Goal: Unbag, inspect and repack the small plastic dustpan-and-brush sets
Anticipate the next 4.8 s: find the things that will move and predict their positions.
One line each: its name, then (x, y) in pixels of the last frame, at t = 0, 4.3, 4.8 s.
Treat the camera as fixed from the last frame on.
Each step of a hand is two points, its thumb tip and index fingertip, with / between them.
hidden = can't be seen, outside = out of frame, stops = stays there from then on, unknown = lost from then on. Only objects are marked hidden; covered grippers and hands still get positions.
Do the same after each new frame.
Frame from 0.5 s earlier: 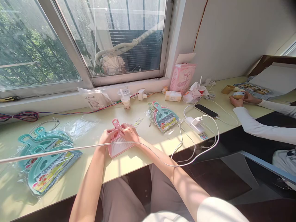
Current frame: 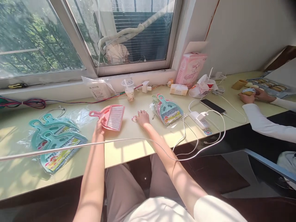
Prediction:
pink dustpan-and-brush set: (111, 117) (121, 116) (122, 117)
yellow printed label card: (140, 118) (128, 116) (128, 117)
left hand: (106, 114)/(107, 116) (125, 120)/(121, 116) (125, 121)/(122, 116)
right hand: (136, 116)/(136, 112) (127, 119)/(130, 114) (127, 119)/(131, 114)

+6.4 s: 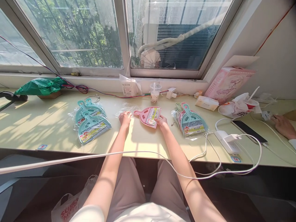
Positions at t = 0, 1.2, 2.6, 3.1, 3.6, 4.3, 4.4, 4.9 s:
pink dustpan-and-brush set: (149, 117) (144, 116) (147, 111) (143, 113) (146, 108) (150, 109) stops
yellow printed label card: (154, 117) (148, 117) (151, 114) (148, 114) (150, 112) (154, 113) stops
clear plastic bag: (126, 112) (129, 109) (134, 103) (135, 108) (141, 104) (146, 106) stops
left hand: (131, 114)/(130, 113) (135, 112)/(137, 109) (126, 105)/(132, 104) (125, 108)/(135, 106) (131, 110)/(142, 107) (144, 111)/(145, 106) (149, 115)/(148, 108) (150, 116)/(150, 112)

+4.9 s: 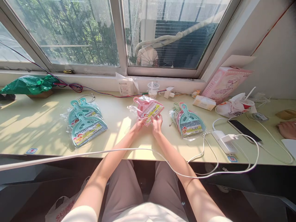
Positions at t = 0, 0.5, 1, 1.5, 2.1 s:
left hand: (148, 117)/(148, 112) (148, 116)/(150, 113) (150, 118)/(153, 116) (150, 121)/(149, 119) (142, 119)/(143, 117)

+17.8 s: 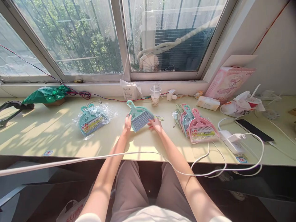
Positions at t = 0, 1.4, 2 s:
mint green hand brush: (139, 115) (154, 130) (150, 127)
right hand: (147, 119)/(150, 122) (154, 119)/(155, 123) (150, 118)/(150, 117)

